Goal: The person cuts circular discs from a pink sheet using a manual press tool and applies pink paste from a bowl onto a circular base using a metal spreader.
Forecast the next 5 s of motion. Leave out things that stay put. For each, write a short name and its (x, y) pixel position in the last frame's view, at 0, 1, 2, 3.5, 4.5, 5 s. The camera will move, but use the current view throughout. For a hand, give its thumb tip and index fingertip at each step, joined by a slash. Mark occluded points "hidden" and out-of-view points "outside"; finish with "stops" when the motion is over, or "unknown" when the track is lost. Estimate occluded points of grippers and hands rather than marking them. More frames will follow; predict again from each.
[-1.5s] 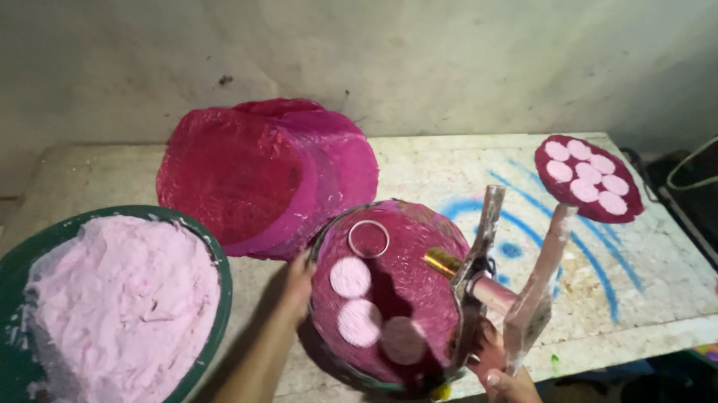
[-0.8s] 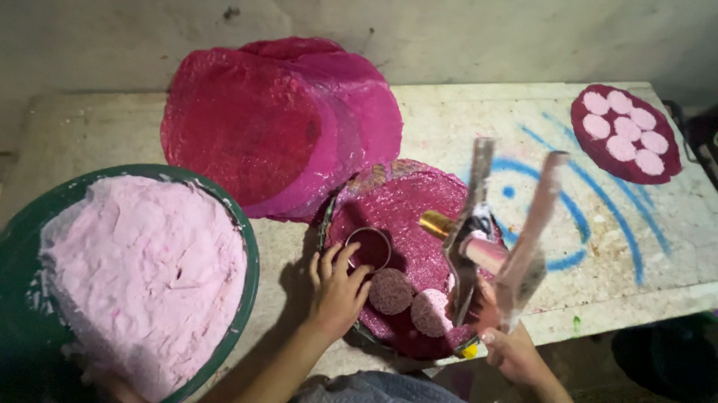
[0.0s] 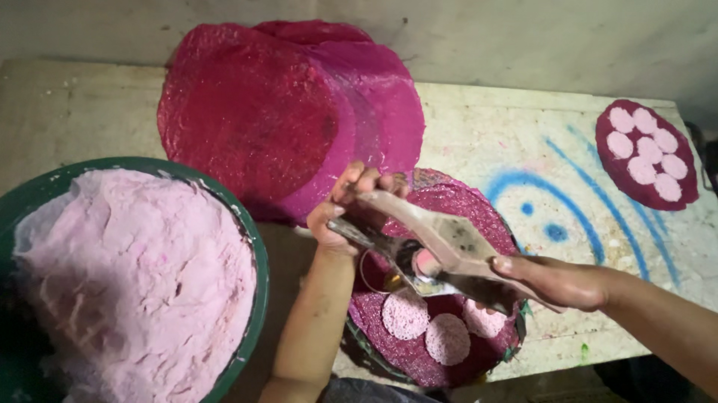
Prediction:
manual dough press with brass nozzle: (435, 253) (411, 237) (410, 235) (450, 243) (421, 195) (426, 196)
left hand: (340, 214)/(354, 186) (311, 171)/(338, 170) (322, 162)/(351, 166) (359, 162)/(417, 156) (347, 131)/(362, 143) (355, 138)/(367, 147)
right hand: (502, 268)/(488, 289) (455, 257)/(453, 275) (449, 258)/(440, 264) (487, 261)/(470, 284) (451, 205)/(453, 218) (459, 205)/(460, 232)

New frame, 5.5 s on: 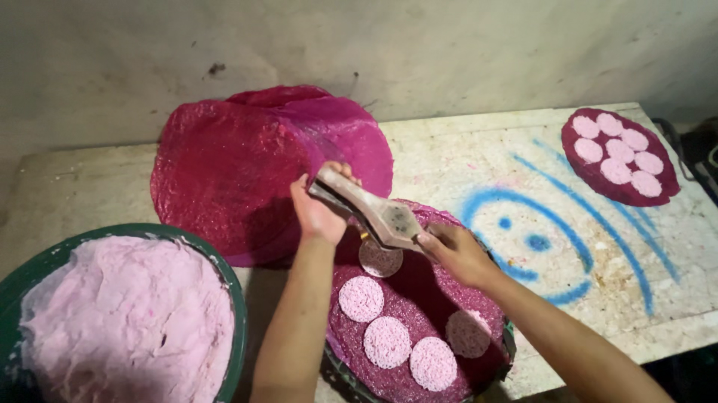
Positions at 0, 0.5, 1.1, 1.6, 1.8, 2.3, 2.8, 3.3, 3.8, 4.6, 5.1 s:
manual dough press with brass nozzle: (385, 222) (485, 217) (544, 273) outside outside outside outside outside outside (21, 401) outside
small ring mold: (380, 256) (383, 256) (415, 295) (409, 286) stops
metal spreader with wooden handle: hidden hidden hidden outside outside outside outside outside outside (46, 380) outside
left hand: (309, 174)/(332, 179) (395, 284)/(368, 223) (409, 316)/(394, 282) (390, 385)/(395, 349) outside/(368, 387) outside outside outside outside outside/(14, 356) outside
right hand: (423, 234)/(426, 244) (523, 261)/(486, 273) (583, 324)/(527, 311) outside/(452, 380) outside outside (90, 367)/(58, 337) (101, 346)/(77, 334) outside (114, 362)/(100, 346) outside

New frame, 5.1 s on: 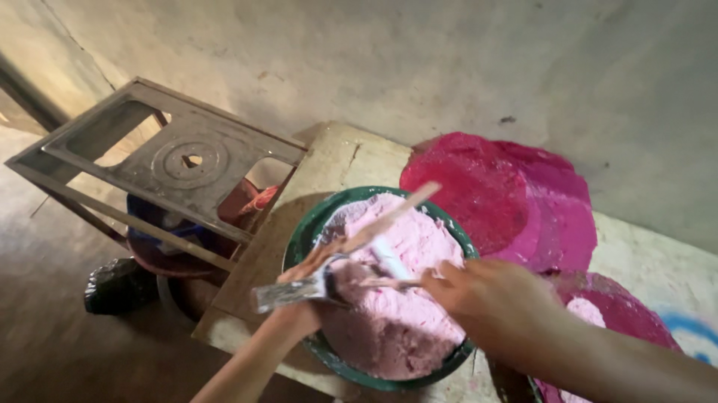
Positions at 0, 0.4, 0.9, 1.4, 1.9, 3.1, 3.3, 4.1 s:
manual dough press with brass nozzle: (340, 274) (328, 274) (305, 245) (325, 238) (305, 223) outside outside (717, 392)
small ring mold: (612, 365) (612, 365) (612, 365) (612, 365) (612, 365) (633, 374) (609, 370) (618, 374)
metal spreader with wooden handle: (404, 283) (405, 279) (401, 258) (382, 256) (384, 322) (398, 343) (398, 343) hidden
left hand: (350, 291)/(345, 251) (353, 280)/(352, 261) (322, 246)/(308, 228) (334, 246)/(321, 213) (325, 254)/(323, 237) outside/(661, 381) (594, 381)/(603, 372) (641, 293)/(659, 297)
right hand: (453, 304)/(433, 282) (462, 307)/(439, 279) (438, 282)/(424, 252) (401, 288)/(389, 258) (403, 322)/(393, 279) outside outside outside

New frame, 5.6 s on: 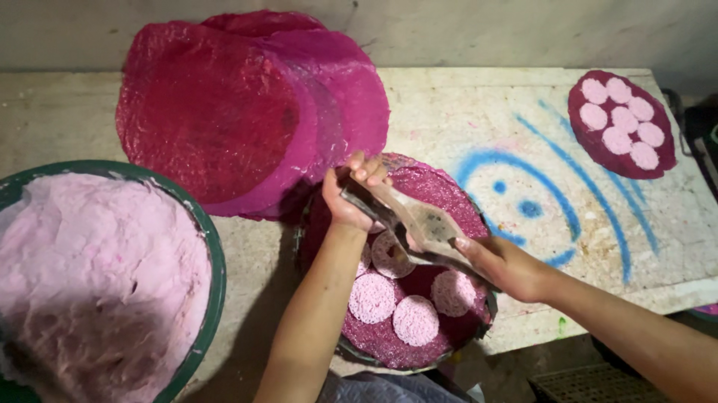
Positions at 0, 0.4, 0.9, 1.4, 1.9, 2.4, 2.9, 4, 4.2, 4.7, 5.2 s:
manual dough press with brass nozzle: (422, 232) (418, 222) (489, 233) (548, 273) (536, 276) (470, 239) (467, 237) (469, 224) (473, 225) (521, 222) (579, 298)
small ring mold: (393, 254) (393, 254) (395, 253) (432, 240) (443, 252) (443, 254) (443, 254) (443, 254) (443, 254) (443, 254) (445, 226)
left hand: (329, 156)/(351, 163) (332, 149)/(356, 155) (408, 283)/(376, 223) (437, 267)/(423, 211) (439, 279)/(435, 256) (380, 156)/(407, 182) (387, 163)/(407, 188) (402, 147)/(420, 167) (411, 157)/(450, 181) (423, 251)/(426, 208) (444, 255)/(441, 188)
right hand: (458, 243)/(460, 269) (455, 239)/(453, 255) (534, 285)/(484, 267) (584, 336)/(525, 297) (576, 332)/(527, 314) (513, 250)/(504, 282) (505, 248)/(502, 263) (501, 236)/(497, 251) (508, 239)/(497, 257) (548, 255)/(520, 268) (593, 342)/(541, 333)

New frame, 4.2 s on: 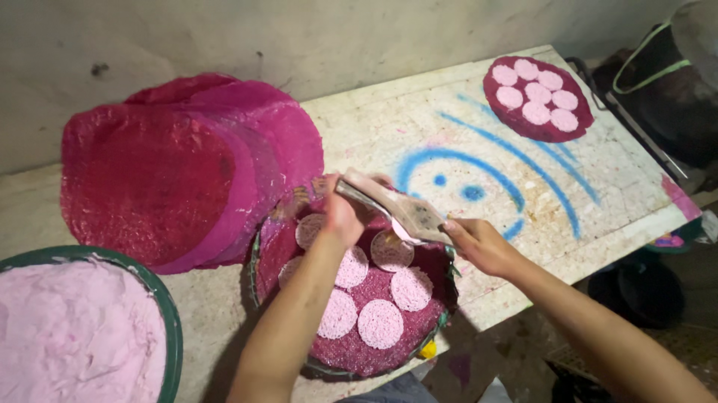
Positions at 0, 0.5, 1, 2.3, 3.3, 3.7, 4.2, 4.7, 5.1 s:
manual dough press with brass nozzle: (411, 217) (454, 204) (523, 259) hidden outside outside outside outside outside
small ring mold: (392, 251) (392, 251) (386, 225) (349, 215) stops
left hand: (338, 171)/(377, 183) (376, 254)/(371, 214) (391, 251)/(377, 192) outside outside outside outside outside outside
right hand: (445, 222)/(445, 241) (483, 227)/(467, 246) (543, 296)/(502, 301) outside outside (15, 387)/(29, 380) outside outside outside

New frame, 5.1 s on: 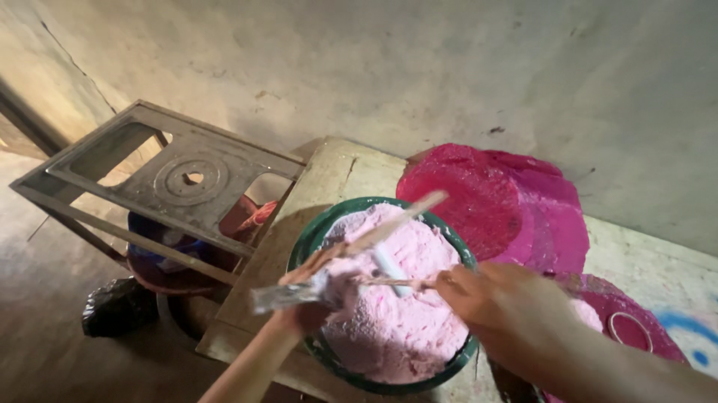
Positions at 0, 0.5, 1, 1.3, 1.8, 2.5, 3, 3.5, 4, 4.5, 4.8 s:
manual dough press with brass nozzle: (337, 280) (318, 260) (343, 246) (333, 236) (334, 255) (344, 278) (317, 254) (333, 238) (394, 277) outside outside
metal spreader with wooden handle: (413, 283) (414, 264) (396, 262) (400, 283) (412, 278) (372, 291) (387, 266) (381, 271) (394, 363) stops
left hand: (352, 298)/(352, 270) (348, 271)/(336, 246) (354, 256)/(334, 220) (345, 245)/(338, 221) (344, 255)/(332, 224) (341, 279)/(344, 251) (330, 266)/(319, 241) (338, 253)/(326, 219) (387, 308)/(394, 301) outside/(552, 397) outside
right hand: (460, 313)/(438, 290) (433, 287)/(421, 258) (403, 289)/(394, 265) (410, 304)/(405, 283) (419, 285)/(410, 278) (406, 297)/(400, 288) (412, 291)/(397, 260) (391, 291)/(385, 265) (471, 297)/(444, 260) outside/(610, 393) outside

